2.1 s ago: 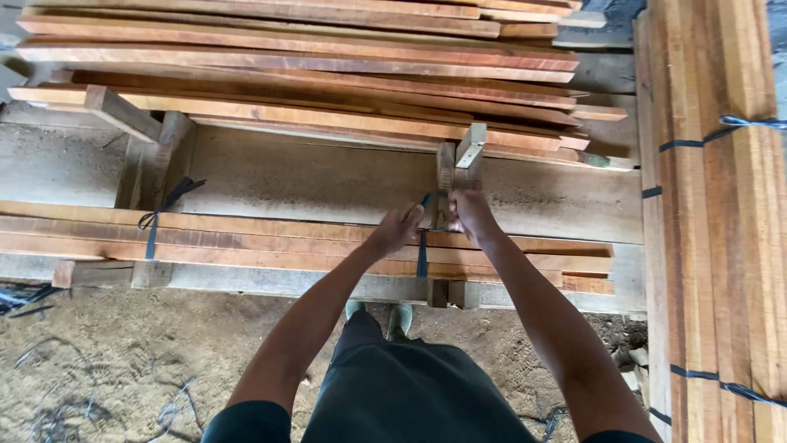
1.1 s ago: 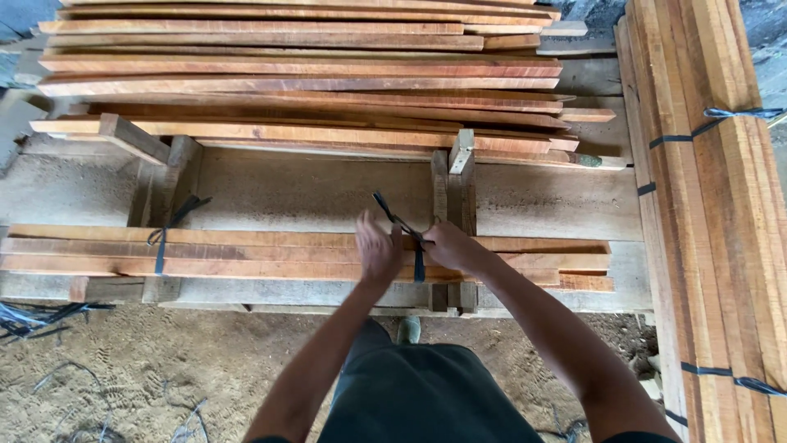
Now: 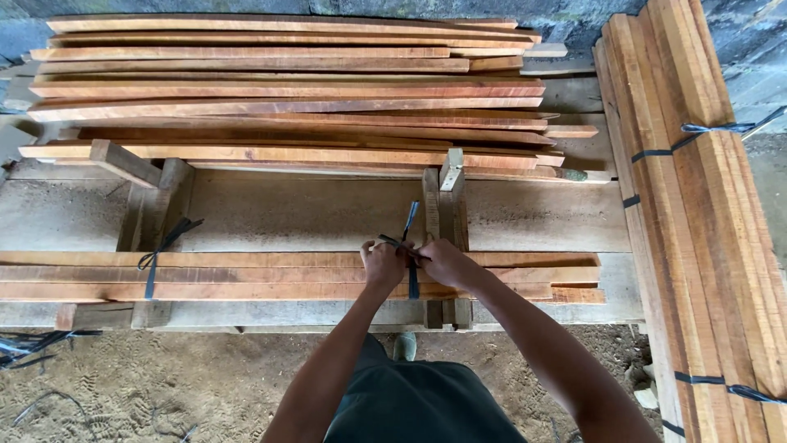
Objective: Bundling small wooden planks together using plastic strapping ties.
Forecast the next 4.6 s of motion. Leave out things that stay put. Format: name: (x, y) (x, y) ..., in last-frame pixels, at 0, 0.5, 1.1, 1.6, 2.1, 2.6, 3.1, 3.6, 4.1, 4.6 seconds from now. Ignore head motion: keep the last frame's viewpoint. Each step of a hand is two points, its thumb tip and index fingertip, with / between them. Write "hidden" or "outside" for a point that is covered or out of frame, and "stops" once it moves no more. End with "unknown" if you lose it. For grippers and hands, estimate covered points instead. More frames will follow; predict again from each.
left hand: (406, 247)/(401, 266) (417, 236)/(410, 251) (417, 250)/(410, 242) (413, 246)/(408, 248) (415, 249)/(410, 246) (416, 253)/(409, 244) (410, 256)/(398, 252) (408, 254)/(394, 251) (407, 253)/(409, 248) (413, 247)/(408, 244)
right hand: (419, 261)/(419, 265) (438, 246)/(435, 257) (413, 229)/(413, 241) (407, 225)/(406, 210) (416, 255)/(409, 239) (413, 258)/(411, 241) (415, 256)/(413, 248) (415, 254)/(413, 251) (416, 249)/(412, 250) (413, 239)/(409, 244)

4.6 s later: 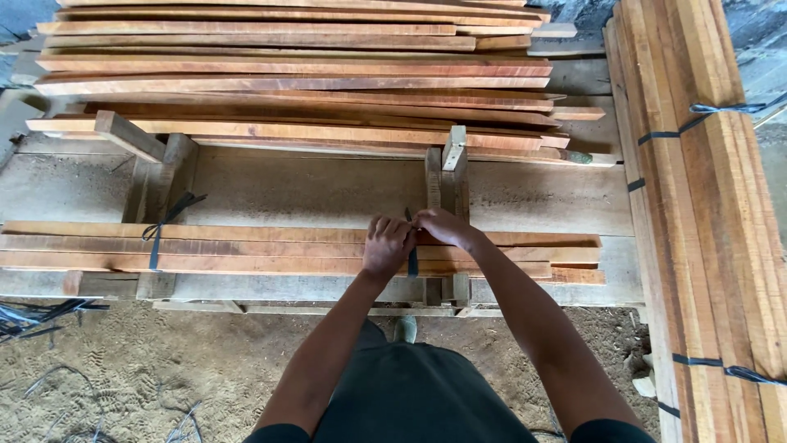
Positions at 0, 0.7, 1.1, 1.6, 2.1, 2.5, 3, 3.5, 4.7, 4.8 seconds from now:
bundle of wooden planks: (284, 251) (284, 251) (284, 251) (284, 251) (284, 251) (284, 251) (284, 251) (293, 266) (257, 258) (267, 250)
left hand: (412, 230)/(408, 227) (403, 241)/(397, 242) (408, 237)/(405, 235) (409, 227)/(403, 239) (412, 232)/(407, 243) (409, 230)/(403, 247) (393, 231)/(399, 251) (340, 249)/(333, 240) (216, 270)/(211, 226) (222, 252)/(226, 216)
right hand: (413, 222)/(409, 227) (415, 222)/(418, 218) (416, 220)/(420, 217) (418, 209)/(426, 216) (412, 204)/(420, 209) (407, 204)/(417, 213) (414, 210)/(426, 215) (372, 232)/(392, 244) (350, 275)/(359, 227) (354, 257)/(366, 223)

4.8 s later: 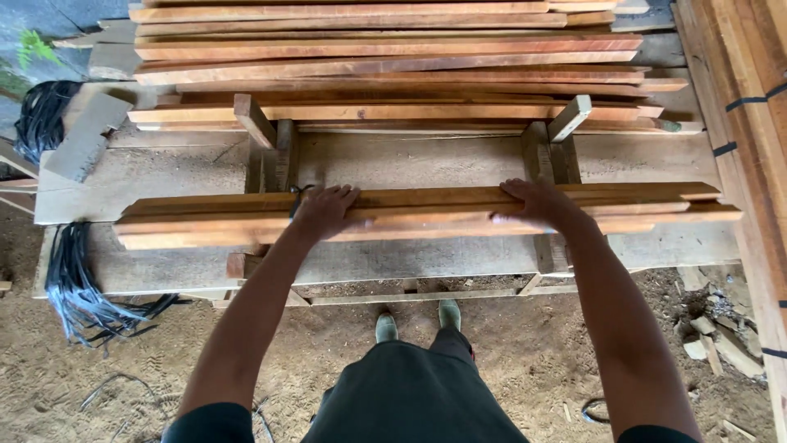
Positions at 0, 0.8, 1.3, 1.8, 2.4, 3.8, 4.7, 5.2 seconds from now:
bundle of wooden planks: (416, 213) (418, 194) (420, 191) (416, 190) (420, 189) (427, 186) (429, 188) (435, 186)
left hand: (370, 219)/(361, 186) (394, 187)/(376, 161) (354, 184)/(339, 175) (334, 180)/(319, 183) (341, 185)/(323, 182) (488, 205)/(477, 168) (488, 206)/(477, 171) (544, 204)/(526, 168)
right hand: (497, 214)/(498, 183) (428, 196)/(437, 160) (476, 173)/(478, 161) (489, 170)/(505, 174) (491, 167)/(502, 173) (584, 199)/(580, 161) (617, 197)/(606, 158) (613, 195)/(621, 157)

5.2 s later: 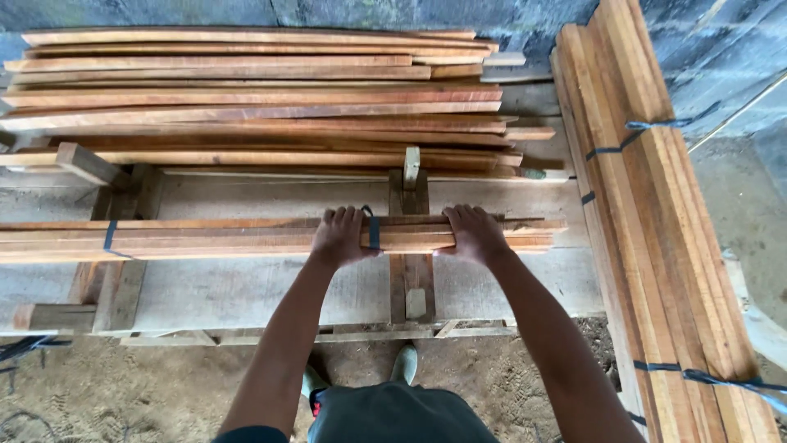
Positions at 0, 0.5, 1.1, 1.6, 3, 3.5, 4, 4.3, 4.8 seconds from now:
bundle of wooden planks: (240, 239) (244, 238) (244, 239) (248, 242) (235, 242) (230, 243) (238, 246) (224, 244) (193, 248)
black plastic strapping tie: (374, 229) (377, 230) (378, 232) (376, 239) (344, 239) (342, 238) (337, 247) (303, 243) (241, 247)
left hand: (377, 256)/(359, 220) (379, 256)/(361, 220) (379, 256)/(362, 217) (307, 259)/(303, 222) (202, 258)/(172, 227) (198, 260)/(169, 229) (199, 266)/(188, 229) (118, 266)/(111, 230) (51, 267)/(19, 231)
right hand: (443, 251)/(448, 213) (439, 243)/(455, 219) (420, 257)/(437, 221) (356, 264)/(367, 222) (259, 261)/(282, 231) (256, 259)/(279, 230) (229, 268)/(254, 234) (142, 264)/(172, 230) (96, 267)/(133, 237)

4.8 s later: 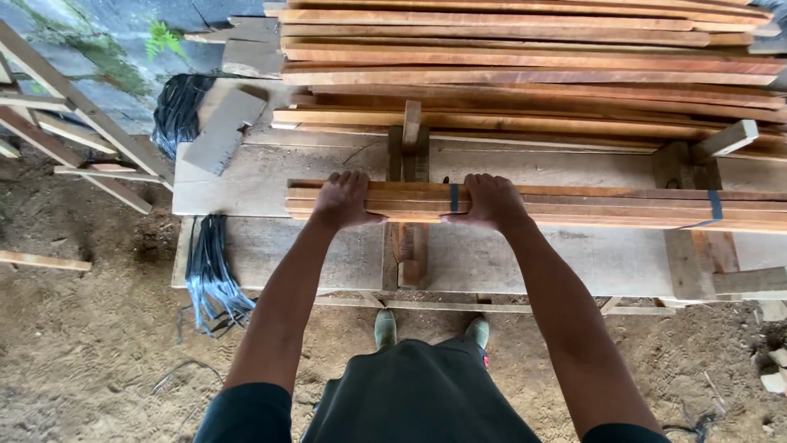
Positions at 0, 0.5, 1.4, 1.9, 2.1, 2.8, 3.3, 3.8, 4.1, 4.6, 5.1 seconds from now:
left hand: (379, 219)/(363, 182) (377, 216)/(362, 181) (322, 207)/(313, 176) (283, 181)/(299, 170) (286, 180)/(299, 169) (296, 172)/(299, 171) (291, 170)/(295, 172) (307, 181)/(302, 167) (389, 196)/(368, 171) (513, 231)/(502, 176) (525, 217)/(518, 176)
right hand: (448, 221)/(472, 194) (446, 223)/(470, 194) (445, 221)/(463, 186) (391, 218)/(414, 180) (401, 218)/(412, 180) (392, 211)/(411, 181) (383, 211)/(409, 176) (419, 215)/(424, 173) (469, 219)/(474, 178) (572, 222)/(577, 180) (619, 215)/(649, 182)

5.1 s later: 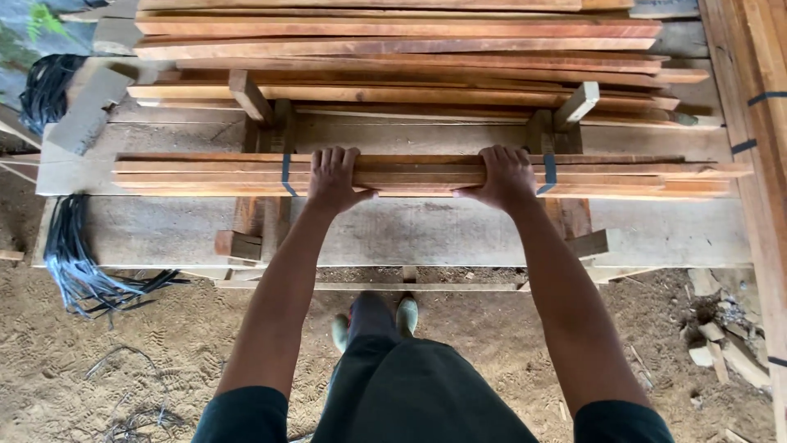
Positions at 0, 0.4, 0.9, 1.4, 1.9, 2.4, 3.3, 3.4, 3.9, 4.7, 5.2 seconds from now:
bundle of wooden planks: (417, 175) (419, 174) (421, 178) (417, 198) (419, 189) (418, 168) (420, 168) (417, 171) (418, 167) (418, 170) (418, 154)
black plastic strapping tie: (550, 171) (554, 170) (555, 174) (552, 196) (551, 189) (545, 170) (546, 164) (544, 168) (545, 168) (579, 161) (553, 154)
left hand: (370, 198)/(356, 155) (378, 196)/(355, 157) (379, 199)/(357, 160) (379, 218)/(352, 183) (380, 185)/(360, 152) (370, 181)/(353, 144) (337, 197)/(349, 149) (334, 199)/(348, 151) (325, 175)/(350, 147) (324, 188)/(337, 150) (376, 179)/(375, 122)
right hand: (461, 193)/(483, 158) (462, 192)/(486, 157) (466, 199)/(490, 162) (461, 219)/(485, 182) (464, 197)/(485, 159) (475, 178)/(492, 146) (498, 198)/(495, 143) (497, 197)/(492, 145) (502, 195)/(494, 143) (508, 190)/(504, 157) (462, 181)/(464, 121)

